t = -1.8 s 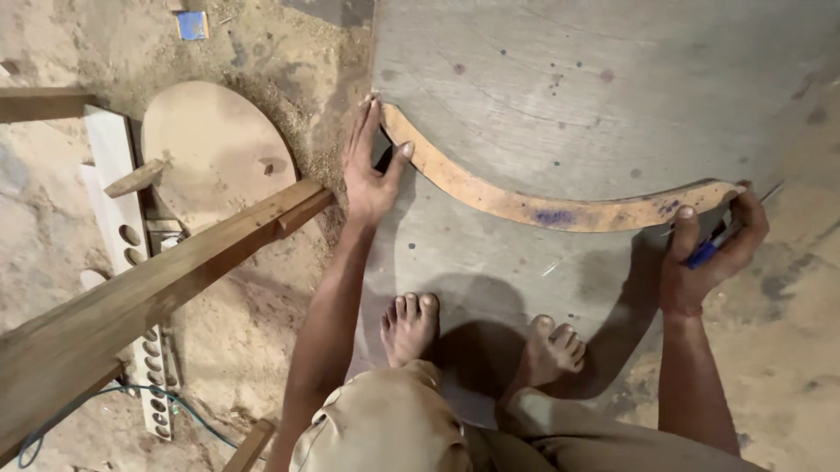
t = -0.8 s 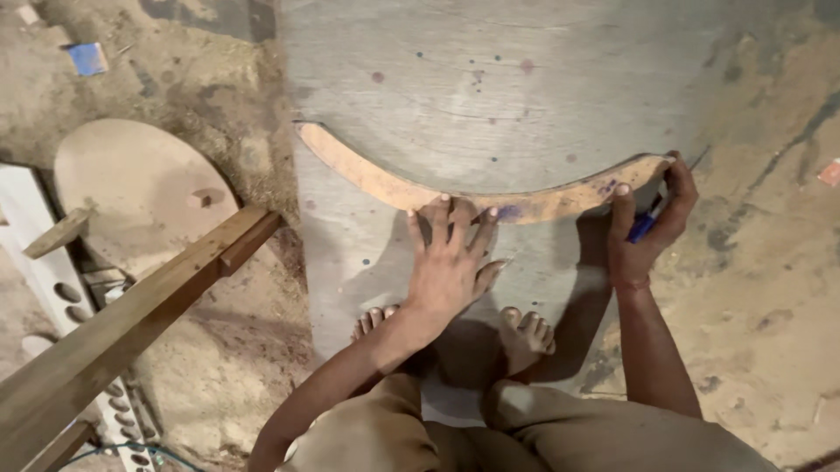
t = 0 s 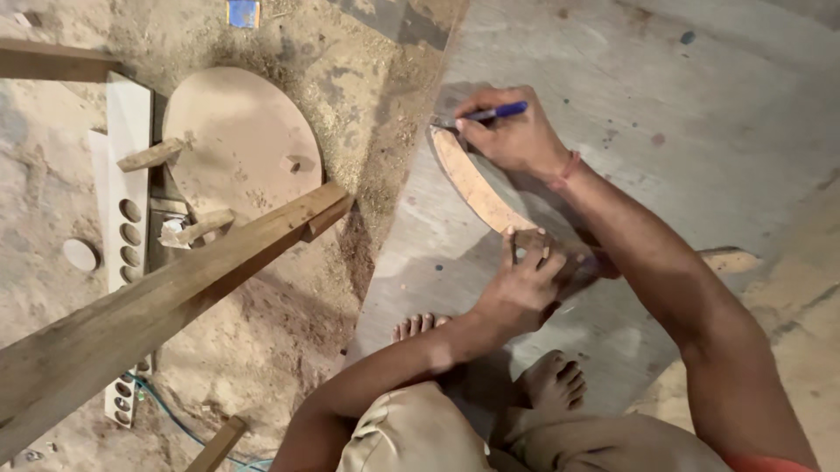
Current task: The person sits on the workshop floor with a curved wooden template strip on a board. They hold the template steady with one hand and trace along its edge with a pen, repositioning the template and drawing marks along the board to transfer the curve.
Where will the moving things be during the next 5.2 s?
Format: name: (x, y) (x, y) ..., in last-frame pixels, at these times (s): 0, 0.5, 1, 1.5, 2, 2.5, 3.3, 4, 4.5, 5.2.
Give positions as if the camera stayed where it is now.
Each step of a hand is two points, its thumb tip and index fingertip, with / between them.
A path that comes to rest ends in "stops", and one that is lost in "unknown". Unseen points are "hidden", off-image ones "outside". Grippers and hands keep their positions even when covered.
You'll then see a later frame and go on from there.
blue pen: (488, 114) (488, 123) (542, 211) (637, 250) (766, 236) (817, 245) (768, 317) (549, 320) (416, 200) (577, 267)
left hand: (554, 301)/(579, 258) (551, 301)/(578, 256) (554, 306)/(569, 261) (549, 302)/(570, 256) (548, 300)/(573, 257) (549, 299)/(576, 257) (533, 240)/(570, 247) (553, 243)/(550, 242) (572, 245)/(571, 249) (560, 245)/(559, 251)
right hand: (462, 125)/(457, 121) (467, 132)/(463, 130) (526, 213)/(524, 207) (622, 257)/(617, 252) (746, 253)/(732, 249) (782, 258)/(773, 248) (760, 287)/(768, 281) (547, 300)/(554, 283) (419, 201)/(421, 167) (456, 237)/(457, 227)

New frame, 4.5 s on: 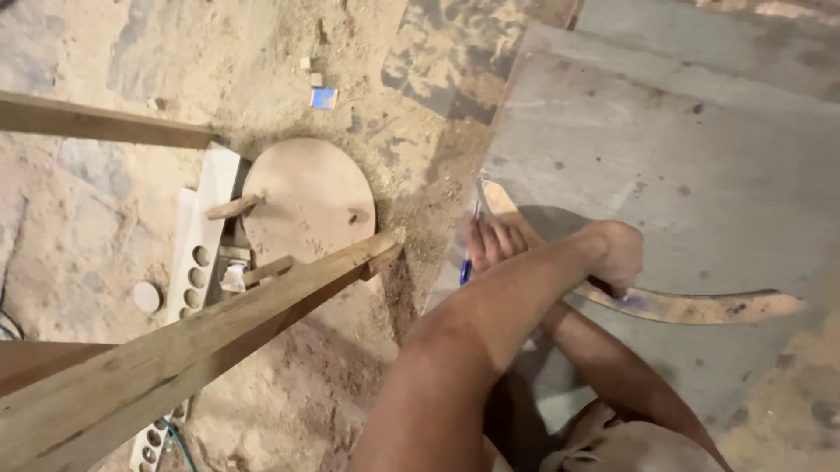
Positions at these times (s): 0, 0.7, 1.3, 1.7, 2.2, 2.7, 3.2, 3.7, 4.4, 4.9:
curved wooden template strip: (612, 296) (610, 298) (605, 299) (607, 297) (604, 302) (589, 334) (589, 329) (602, 331) (600, 326) (593, 326)
blue pen: (470, 249) (626, 313) (795, 382) outside (784, 354) (752, 385) (747, 373) stops
left hand: (617, 295)/(616, 299) (606, 294)/(605, 301) (600, 288)/(605, 301) (594, 277)/(620, 291) (506, 226)/(478, 180) (493, 266)/(466, 216) (493, 268)/(465, 215) (494, 266)/(464, 212) stops
right hand: (473, 249)/(475, 220) (506, 283)/(508, 274) (756, 351)/(755, 342) (839, 339)/outside (777, 324)/(819, 315) (743, 350)/(789, 347) (747, 345)/(787, 337) stops

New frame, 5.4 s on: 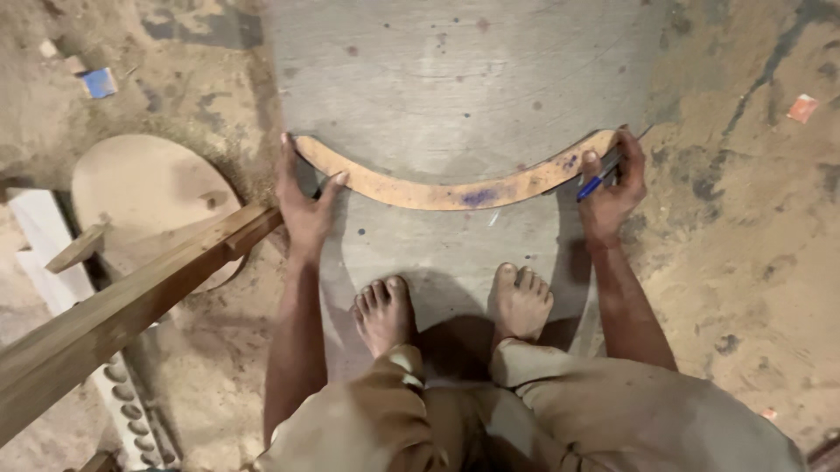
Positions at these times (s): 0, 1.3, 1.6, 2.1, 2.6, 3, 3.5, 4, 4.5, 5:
blue pen: (598, 180) (601, 178) (588, 182) (325, 99) (353, 132) (438, 171) (553, 153) (634, 97) (715, 135) (649, 195)
left hand: (346, 176)/(285, 135) (485, 245)/(461, 195) (480, 255)/(459, 196) (484, 259)/(456, 208) (471, 248)/(462, 202) (478, 255)/(462, 203) (476, 254)/(463, 200) (474, 257)/(462, 202) (444, 235)/(459, 200) (426, 198)/(462, 196)
right hand: (590, 154)/(622, 132) (590, 152)/(620, 130) (549, 134)/(545, 120) (304, 120)/(301, 117) (335, 142)/(329, 138) (424, 178)/(415, 176) (545, 163)/(533, 166) (614, 125)/(604, 121) (661, 131)/(662, 125) (630, 164)/(634, 155)

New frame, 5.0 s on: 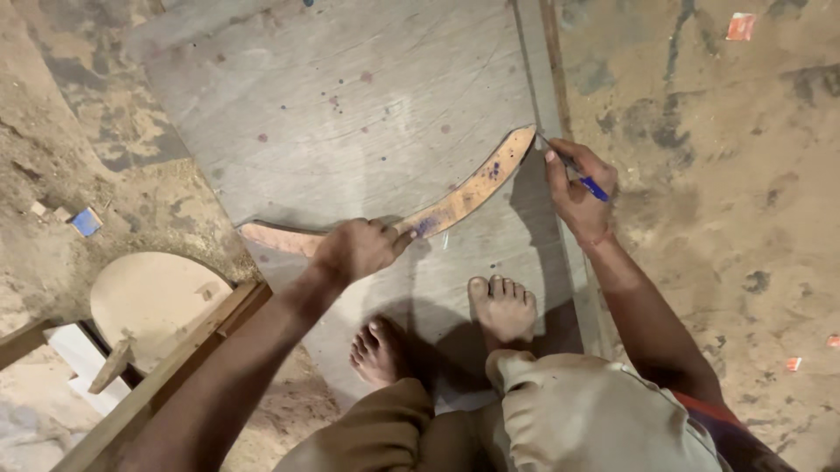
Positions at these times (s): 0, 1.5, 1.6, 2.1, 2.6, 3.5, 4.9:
curved wooden template strip: (404, 229) (440, 211) (439, 211) (424, 220) (406, 227) (403, 235) (420, 258)
blue pen: (580, 176) (259, 272) (250, 275) (402, 301) (551, 203) (548, 173) (546, 204)
left hand: (378, 240)/(412, 226) (457, 217)/(441, 200) (458, 216)/(442, 201) (448, 226)/(424, 210) (421, 229)/(413, 222) (279, 239)/(238, 225) (317, 271)/(259, 258)
right hand: (551, 152)/(553, 142) (241, 248)/(232, 232) (240, 248)/(228, 233) (410, 281)/(398, 268) (526, 195)/(519, 185) (527, 148)/(541, 124) (527, 183)/(544, 153)

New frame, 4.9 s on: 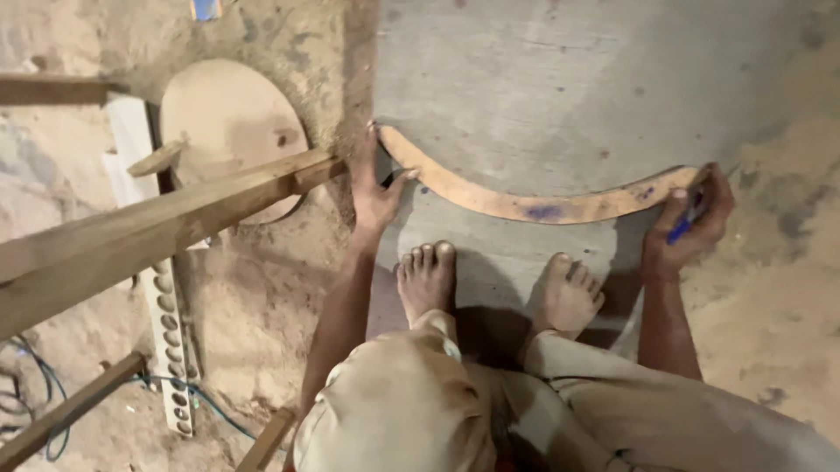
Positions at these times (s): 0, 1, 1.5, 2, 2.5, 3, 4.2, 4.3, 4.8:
blue pen: (685, 220) (683, 227) (677, 227) (681, 223) (680, 224) (679, 226) (415, 105) (431, 108) (523, 183)
left hand: (414, 171)/(371, 128) (421, 169)/(372, 120) (420, 169)/(372, 118) (420, 169)/(372, 121) (415, 166)/(373, 123) (528, 261)/(530, 216) (518, 258)/(528, 218) stops
right hand: (682, 190)/(715, 171) (683, 194)/(714, 174) (673, 190)/(711, 174) (671, 188)/(710, 174) (668, 189)/(709, 173) (668, 190)/(708, 175) (399, 114)/(399, 118) (409, 118)/(409, 123) (514, 187)/(503, 183)

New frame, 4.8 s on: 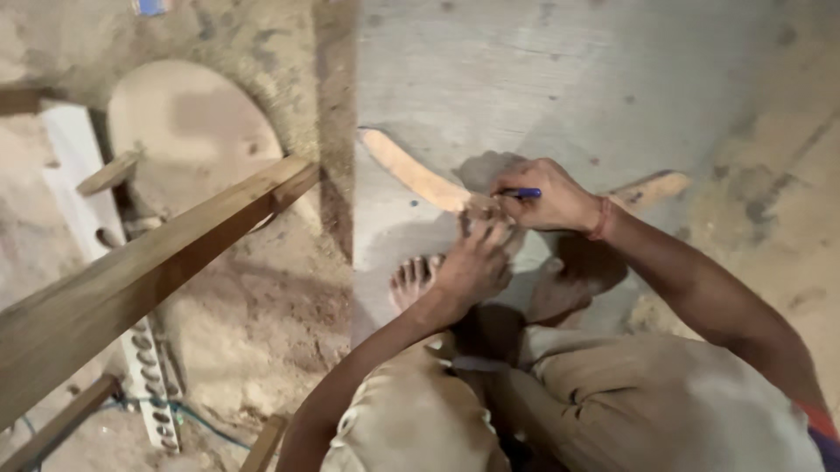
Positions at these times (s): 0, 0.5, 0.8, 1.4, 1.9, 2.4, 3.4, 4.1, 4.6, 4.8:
blue pen: (516, 193) (662, 171) (711, 153) (790, 217) (713, 244) (623, 270) (354, 191) (529, 284) (712, 247) (771, 230)
left hand: (509, 268)/(522, 224) (510, 272)/(525, 221) (511, 270)/(527, 224) (483, 249)/(521, 220) (486, 196)/(530, 222) (538, 228)/(501, 202) (542, 222)/(532, 211) (523, 218)/(527, 220) (522, 219)/(532, 216) (511, 210)/(534, 214)
right hand: (506, 197)/(495, 193) (659, 183)/(642, 186) (685, 173)/(675, 165) (744, 187)/(740, 181) (702, 212)/(705, 204) (618, 239)/(624, 233) (366, 168)/(360, 148) (525, 273)/(517, 244) (685, 224)/(682, 214) (740, 198)/(741, 183)

